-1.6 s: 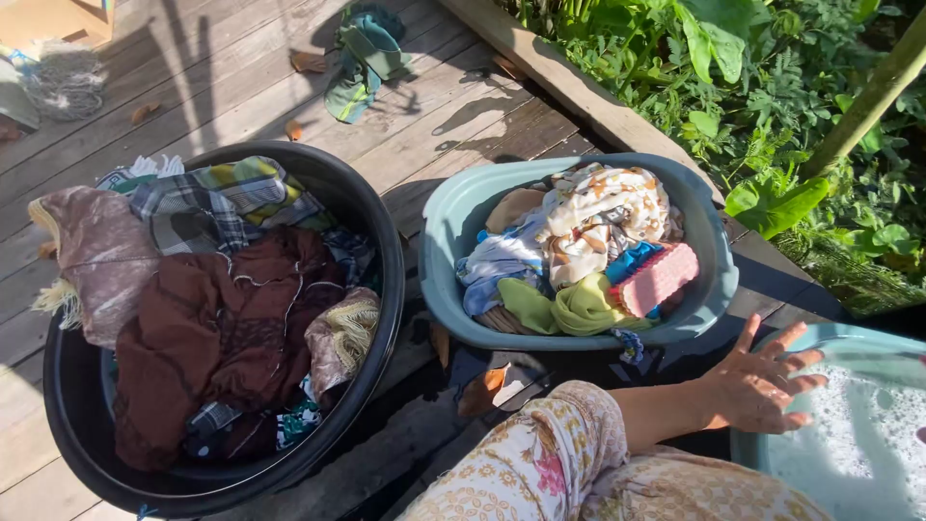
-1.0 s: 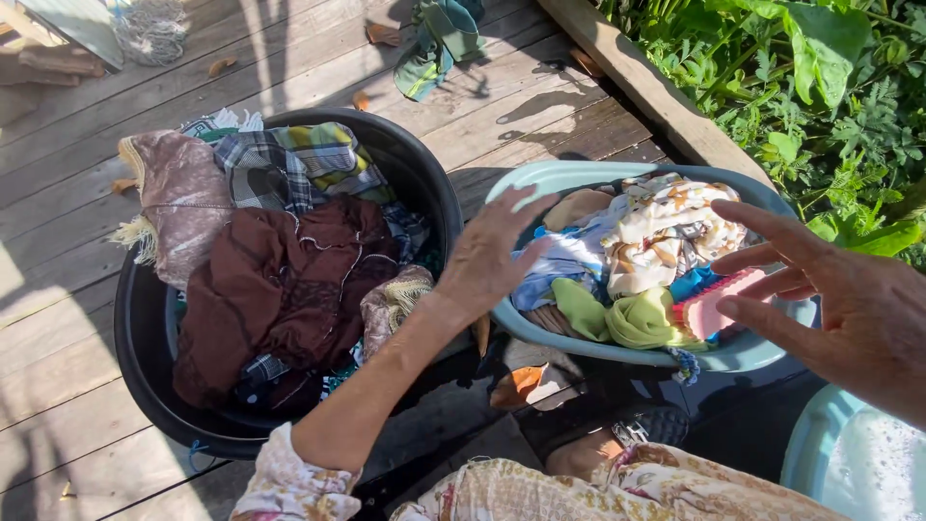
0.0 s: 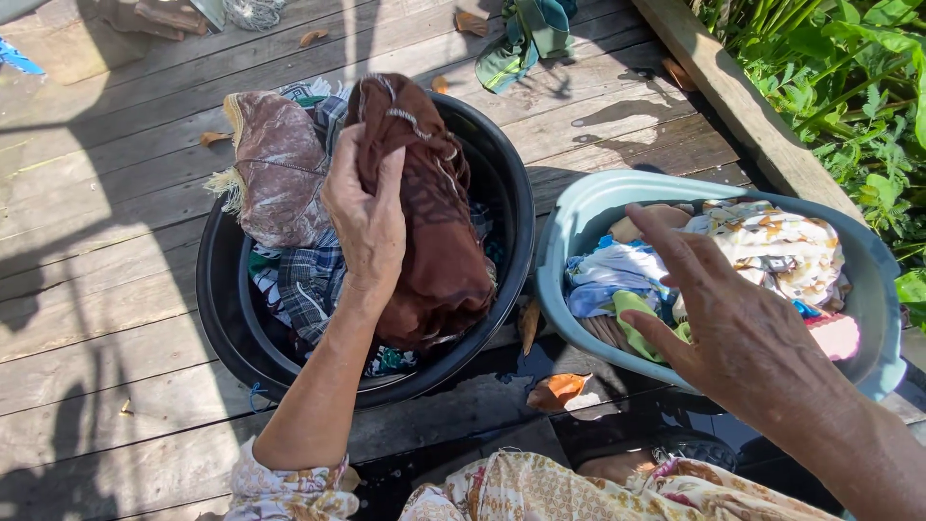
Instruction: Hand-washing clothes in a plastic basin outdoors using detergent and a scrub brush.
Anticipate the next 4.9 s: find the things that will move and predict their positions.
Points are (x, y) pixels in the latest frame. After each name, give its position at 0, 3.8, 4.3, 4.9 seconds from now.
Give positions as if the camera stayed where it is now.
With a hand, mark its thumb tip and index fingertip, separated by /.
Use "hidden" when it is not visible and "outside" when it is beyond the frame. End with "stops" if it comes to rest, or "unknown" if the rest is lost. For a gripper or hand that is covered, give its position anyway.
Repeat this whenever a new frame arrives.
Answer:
brown garment with white stitching: (420, 217) (903, 511) outside (828, 518)
black polka-dot garment: hidden (846, 406) outside outside
small white cloth: hidden (699, 419) outside hidden
left hand: (401, 147)/(394, 133) (850, 347)/(838, 311) outside (796, 510)/(784, 413)

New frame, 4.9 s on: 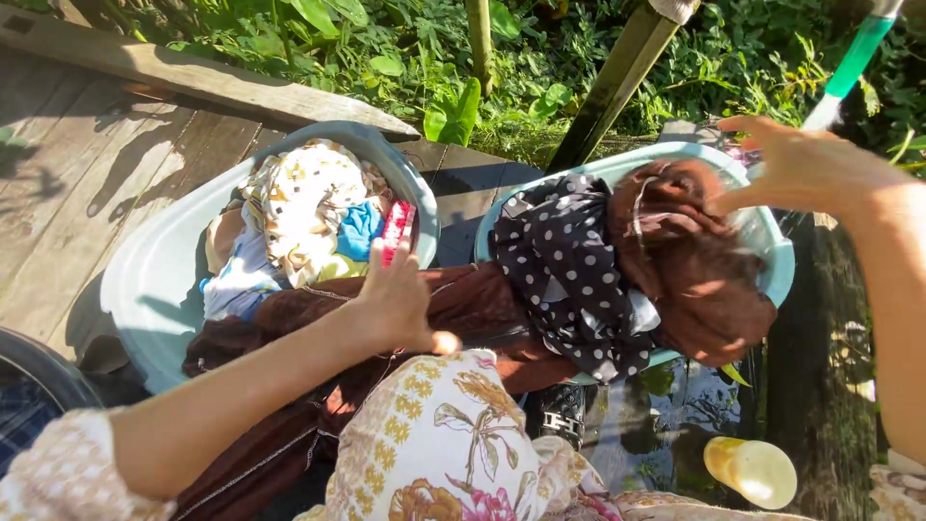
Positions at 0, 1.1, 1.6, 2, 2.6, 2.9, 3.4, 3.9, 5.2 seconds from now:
brown garment with white stitching: (485, 318) (733, 189) (618, 242) (577, 238) (553, 249) (605, 207) (533, 249) (477, 275) (629, 269)
black polka-dot garment: (572, 275) (652, 275) (683, 287) (683, 287) (683, 287) (683, 287) (683, 287) (618, 299) (660, 285)
small white cloth: hidden (718, 400) (646, 431) (724, 394) (691, 238) (691, 271) (728, 232) hidden (743, 232)
left hand: (454, 349)/(407, 292) (810, 58)/(809, 19) (558, 364)/(585, 273) (553, 320)/(560, 277) (523, 343)/(504, 318) (601, 254)/(611, 256) (619, 283)/(615, 236) (555, 257)/(563, 239) (652, 282)/(655, 264)
right hand: (702, 214)/(724, 126) (713, 279)/(700, 237) (628, 473)/(618, 427) (705, 419)/(694, 409) (666, 262)/(663, 252) (658, 277)/(660, 276) (682, 253)/(690, 241) (678, 284)/(678, 278) (711, 269)/(707, 263)

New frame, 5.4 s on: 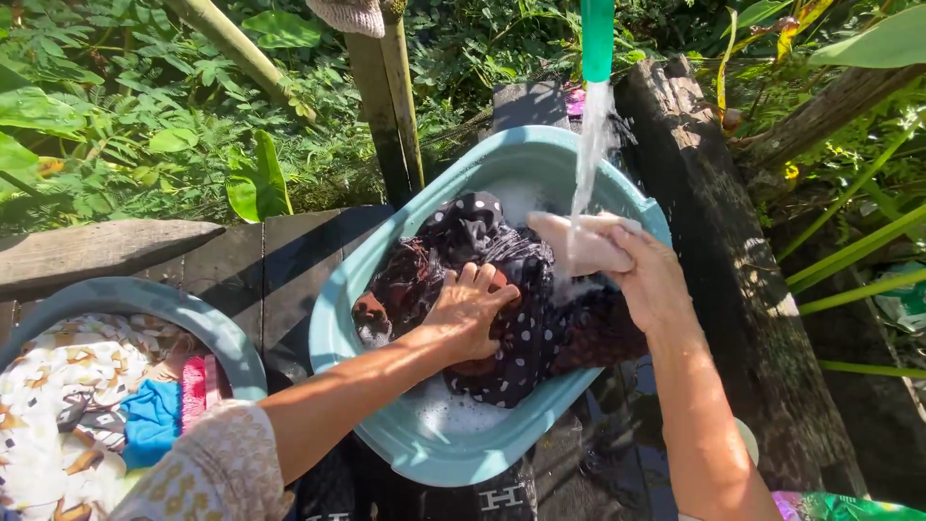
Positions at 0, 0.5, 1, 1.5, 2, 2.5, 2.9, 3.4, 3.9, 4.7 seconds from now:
brown garment with white stitching: (427, 297) (424, 298) (408, 285) (405, 301) (398, 367) stops
black polka-dot garment: (514, 304) (501, 280) (505, 285) (487, 283) (440, 358) stops
small white cloth: (579, 243) (581, 303) (564, 246) (579, 277) (458, 296) (430, 292) (425, 313) (423, 304) (421, 333) (388, 207)
left hand: (500, 348)/(516, 290) (504, 353)/(504, 323) (491, 371)/(510, 311) (507, 333)/(514, 286) (442, 270)/(485, 273) (424, 282)/(446, 258) (432, 314)/(446, 282) (414, 302)/(414, 302) (416, 329)/(429, 296) (395, 174)/(427, 199)
right hand: (617, 233)/(607, 223) (632, 243)/(613, 252) (573, 210)/(571, 210) (577, 265)/(581, 256) (495, 250)/(486, 227) (461, 263)/(442, 246) (442, 282)/(437, 258) (451, 284)/(455, 269) (423, 315)/(430, 297) (470, 288)/(465, 270)

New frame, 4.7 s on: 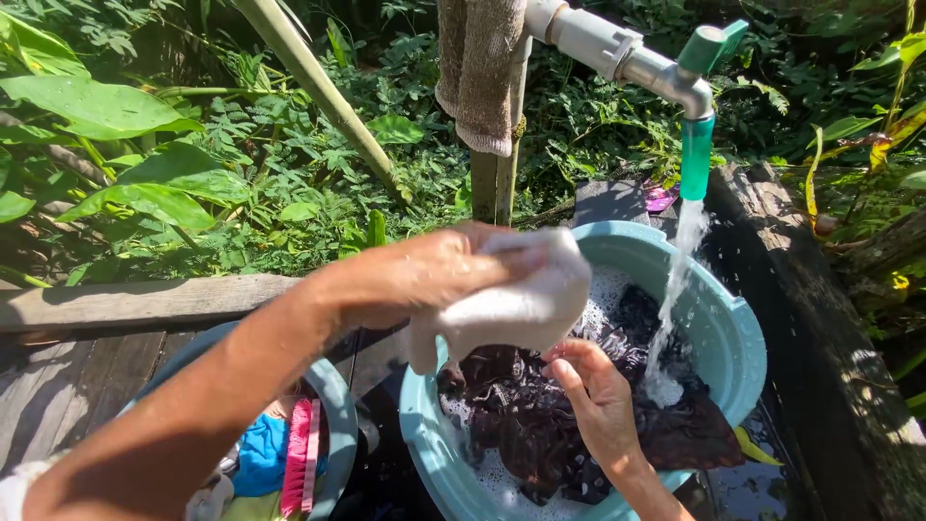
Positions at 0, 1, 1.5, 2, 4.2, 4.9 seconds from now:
brown garment with white stitching: (514, 405) (514, 405) (514, 405) (507, 358) (604, 337) (604, 337)
black polka-dot garment: (608, 355) (608, 355) (596, 347) (588, 383) (571, 314) (575, 415)
left hand: (530, 274)/(542, 289) outside (541, 264)/(550, 210) (537, 450)/(573, 378) (630, 364)/(628, 357) (568, 461)/(539, 388)
right hand: (559, 366)/(554, 348) (558, 370)/(553, 354) (556, 383)/(569, 337) (585, 344)/(598, 316) (756, 120)/(758, 82) (579, 377)/(590, 296)

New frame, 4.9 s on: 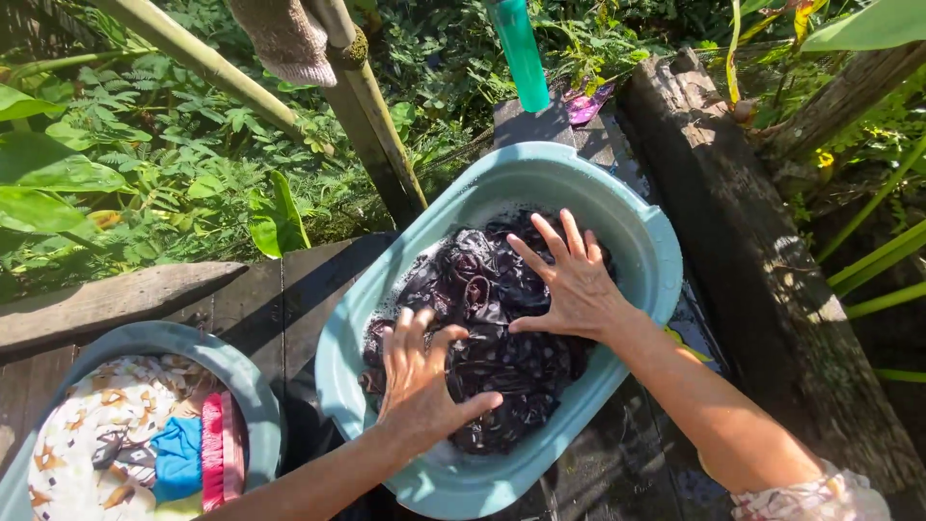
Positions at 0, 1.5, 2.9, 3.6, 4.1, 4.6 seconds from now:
brown garment with white stitching: (470, 304) (503, 259) (511, 277) (433, 293) (534, 248) (557, 283)
black polka-dot garment: (506, 362) (482, 360) (477, 363) (516, 357) (521, 344) (517, 319)
left hand: (502, 408)/(469, 340) (456, 371)/(422, 309) (451, 459)/(484, 383) (533, 311)/(521, 265) (515, 260)/(477, 216) (525, 353)/(520, 300)
right hand: (511, 322)/(511, 236) (480, 444)/(487, 413) (532, 408)/(522, 342) (530, 257)/(519, 236) (528, 233)/(548, 230) (531, 231)/(537, 208)

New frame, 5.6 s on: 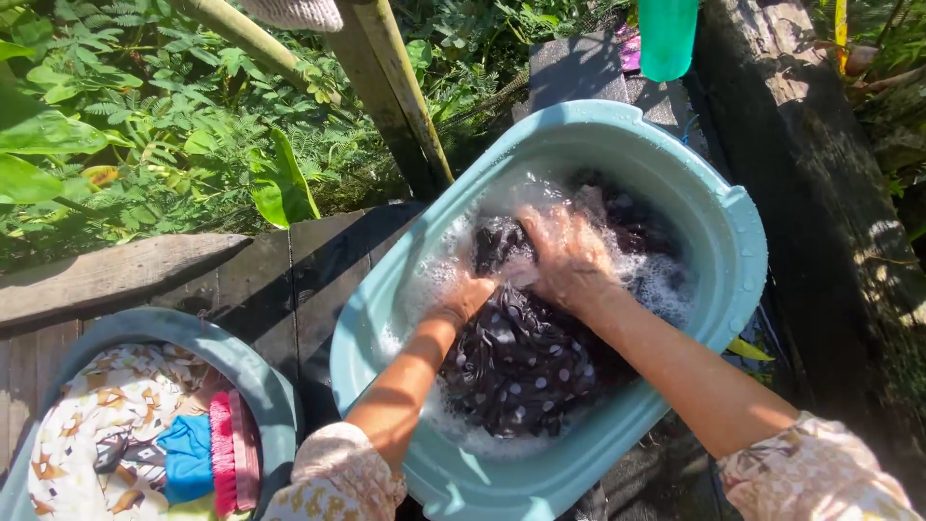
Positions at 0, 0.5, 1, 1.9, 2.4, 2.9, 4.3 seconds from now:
brown garment with white stitching: (615, 239) (566, 317) (550, 313) (556, 284) (535, 346) (510, 352) (515, 378)
black polka-dot garment: (514, 347) (468, 316) (468, 297) (497, 351) (477, 276) (513, 270) (540, 315)
left hand: (502, 271)/(475, 239) (566, 403)/(566, 303) (514, 425)/(565, 368) (520, 265)/(512, 256) (486, 315)/(428, 249) (519, 241)/(492, 216) (508, 364)/(525, 303)
right hand: (519, 262)/(523, 209) (608, 333)/(602, 295) (562, 353)/(554, 261) (559, 222)/(562, 216) (450, 476)/(441, 457) (551, 258)/(573, 219) (610, 340)/(569, 270)

